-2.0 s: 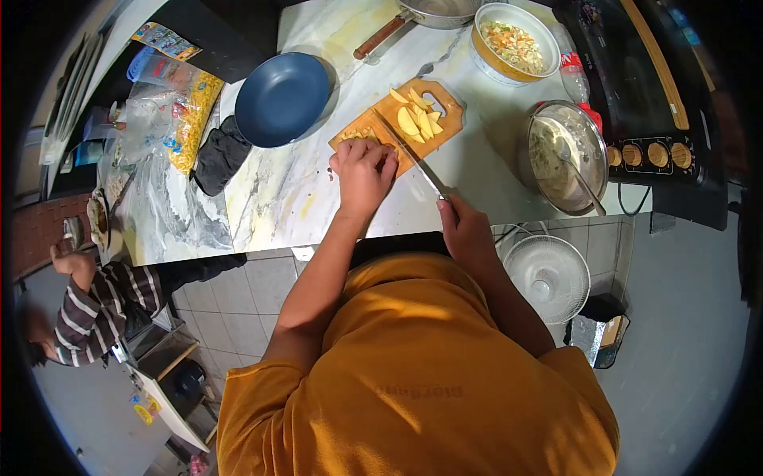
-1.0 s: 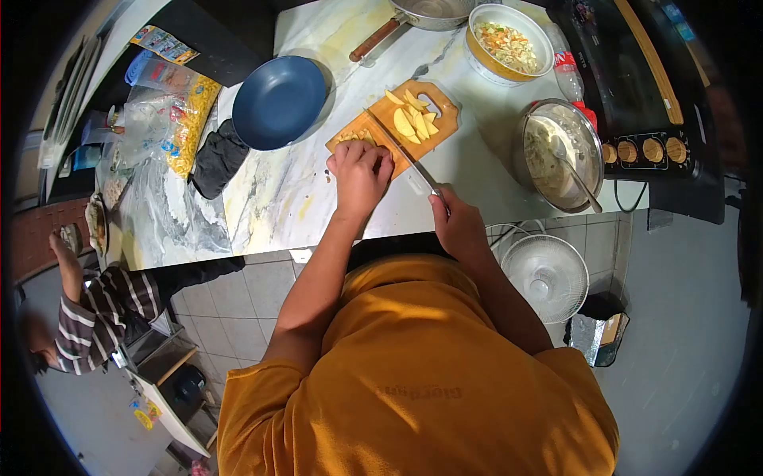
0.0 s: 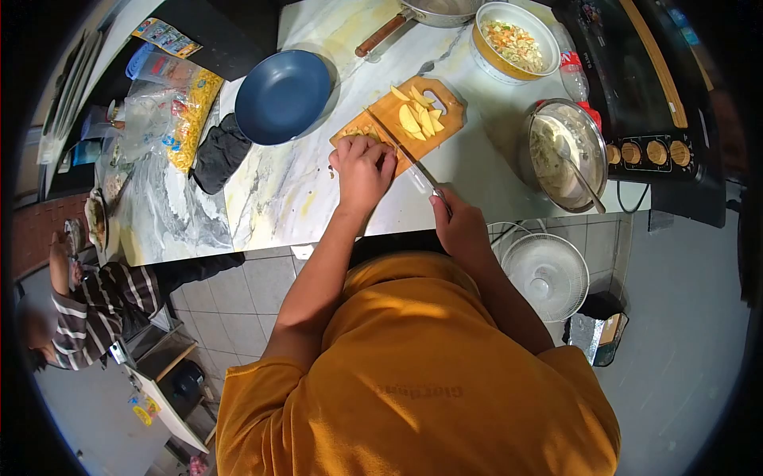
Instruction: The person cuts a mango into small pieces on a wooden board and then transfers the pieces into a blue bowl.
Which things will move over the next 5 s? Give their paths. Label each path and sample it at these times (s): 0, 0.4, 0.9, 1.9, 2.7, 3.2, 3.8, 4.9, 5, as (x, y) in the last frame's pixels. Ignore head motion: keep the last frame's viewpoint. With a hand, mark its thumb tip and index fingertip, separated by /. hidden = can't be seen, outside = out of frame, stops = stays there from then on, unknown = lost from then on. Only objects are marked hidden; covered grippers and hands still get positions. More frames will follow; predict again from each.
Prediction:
long kitchen knife: (415, 162) (420, 165) (431, 161) (418, 160) (417, 163) (416, 164) (415, 164) (407, 165) (406, 165)
left hand: (391, 156)/(389, 154) (389, 156)/(387, 152) (401, 154)/(394, 145) (365, 148)/(362, 144) (360, 147)/(358, 129) (362, 146)/(355, 128) (364, 147)/(354, 130) (348, 131)/(347, 128) (347, 130)/(346, 127)

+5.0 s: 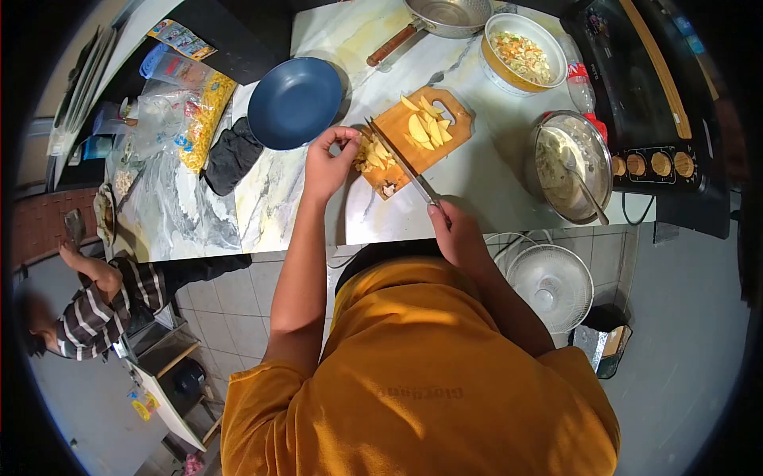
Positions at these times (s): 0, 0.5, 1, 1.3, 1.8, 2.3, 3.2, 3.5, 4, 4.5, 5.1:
long kitchen knife: (414, 174) (412, 177) (412, 176) (410, 179) (410, 173) (418, 167) (422, 169) (423, 170) (424, 170) (430, 175) (431, 173)
left hand: (357, 138)/(356, 135) (366, 137)/(364, 135) (360, 138)/(357, 135) (349, 131)/(347, 130) (372, 143)/(369, 141) (377, 141)/(375, 139) (397, 166)/(394, 161) (395, 168)/(393, 162) unknown
right hand: (431, 209)/(437, 220) (434, 212)/(439, 228) (435, 211)/(438, 226) (433, 213)/(438, 227) (433, 210)/(437, 222) (440, 205)/(440, 212) (444, 206)/(446, 217) (444, 204)/(448, 210) (443, 202)/(448, 209) (451, 210)/(452, 212) (449, 206)/(451, 208)

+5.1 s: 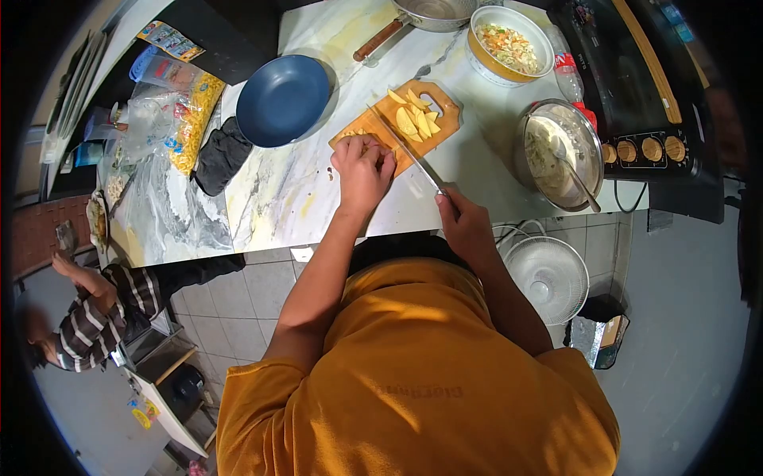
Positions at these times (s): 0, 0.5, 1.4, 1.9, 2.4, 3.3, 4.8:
right hand: (440, 197)/(441, 199) (433, 197)/(437, 199) (445, 205)/(447, 201) (435, 199)/(437, 196) (448, 216)/(450, 212) (437, 209)/(438, 204) (436, 209)/(440, 202)

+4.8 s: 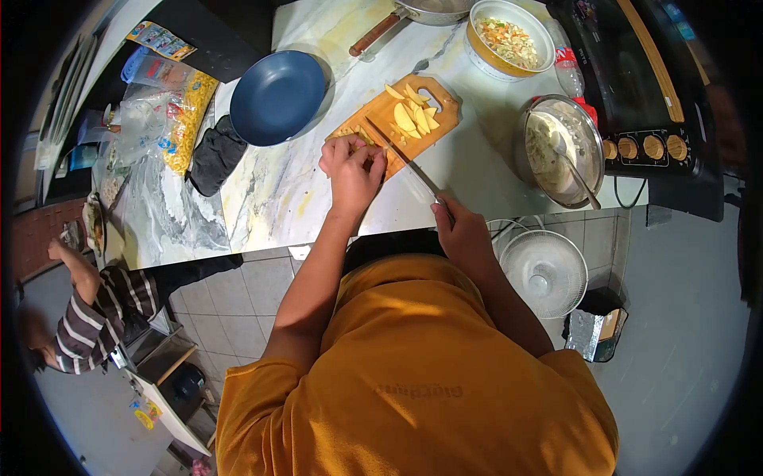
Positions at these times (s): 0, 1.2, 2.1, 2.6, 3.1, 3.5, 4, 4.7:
long kitchen knife: (416, 169) (422, 174) (442, 166) (442, 167) (430, 165) (428, 171) (426, 161) (415, 157)
thin-cut mango strips: (371, 139) (371, 140) (388, 141) (387, 145) (365, 144) (375, 144) stops
left hand: (380, 156)/(377, 154) (382, 155)/(378, 150) (396, 150)/(386, 137) (395, 154)/(388, 143) (352, 149)/(350, 134) (368, 141)/(367, 129) (371, 134)/(368, 130) (369, 130)/(367, 128)
right hand: (436, 207)/(440, 200) (443, 212)/(447, 205) (466, 204)/(470, 200) (469, 204)/(471, 200) (456, 201)/(457, 197) (453, 202)/(454, 203) (449, 193)/(450, 195) (440, 186)/(442, 189)

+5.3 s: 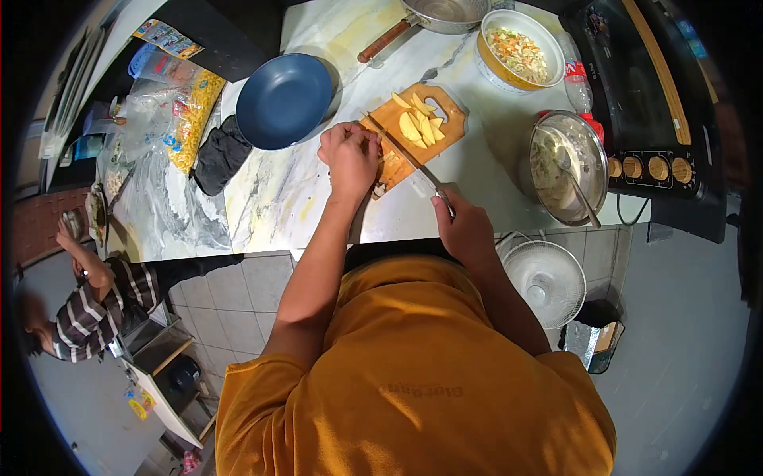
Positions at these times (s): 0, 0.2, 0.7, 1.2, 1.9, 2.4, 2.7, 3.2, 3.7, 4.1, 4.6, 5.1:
long kitchen knife: (417, 165) (418, 165) (429, 174) (424, 167) (415, 166) (419, 167) (421, 167) (422, 167) (416, 173) (417, 172) (411, 180) (425, 168)
thin-cut mango strips: (384, 152) (385, 151) (382, 151) (371, 153) (363, 155) (363, 155) (364, 153) (371, 155) (372, 153) (369, 155) (367, 154) (371, 149)
left hand: (375, 140)/(371, 139) (374, 140)/(371, 139) (369, 142)/(365, 139) (356, 149)/(352, 143) (362, 172)/(356, 156) (369, 174)/(368, 164) (369, 171)/(369, 162) (363, 152)/(364, 145) (358, 146)/(359, 140) (364, 152)/(362, 143) (350, 139)/(343, 134) (379, 147)/(375, 143)
right hand: (435, 200)/(439, 200) (438, 197)/(441, 196) (450, 207)/(452, 207) (445, 198)/(448, 200) (441, 200)/(444, 198) (445, 200)/(448, 199) (448, 201)/(450, 200) (446, 202)/(449, 205) (438, 205)/(444, 215) (440, 204)/(447, 214) (433, 210)/(443, 225) (444, 205)/(448, 216)

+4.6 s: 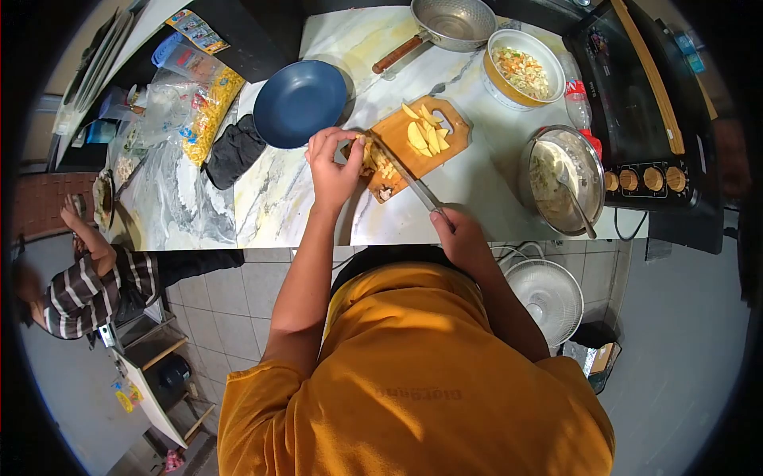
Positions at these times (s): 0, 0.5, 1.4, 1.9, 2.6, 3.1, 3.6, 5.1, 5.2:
long kitchen knife: (416, 186) (430, 175) (423, 174) (422, 173) (395, 179) (402, 179) (404, 179) (429, 187) (432, 184)
thin-cut mango strips: (376, 158) (380, 154) (385, 163) (379, 162) (363, 167) (359, 162) (360, 162) (373, 163) (376, 163)
left hand: (361, 142)/(355, 138) (388, 153)/(384, 148) (379, 168)/(374, 158) (375, 163)/(371, 157) (360, 170)/(357, 166) (360, 176)/(360, 172) (357, 182)/(358, 179) (364, 166)/(361, 162) (372, 165)/(370, 163)
right hand: (435, 215)/(444, 230) (446, 210)/(450, 222) (444, 208)/(448, 216) (447, 206)/(450, 213) (426, 211)/(433, 226) (432, 210)/(440, 225) (434, 214)/(437, 226) (449, 222)/(454, 229) (451, 220)/(453, 226)

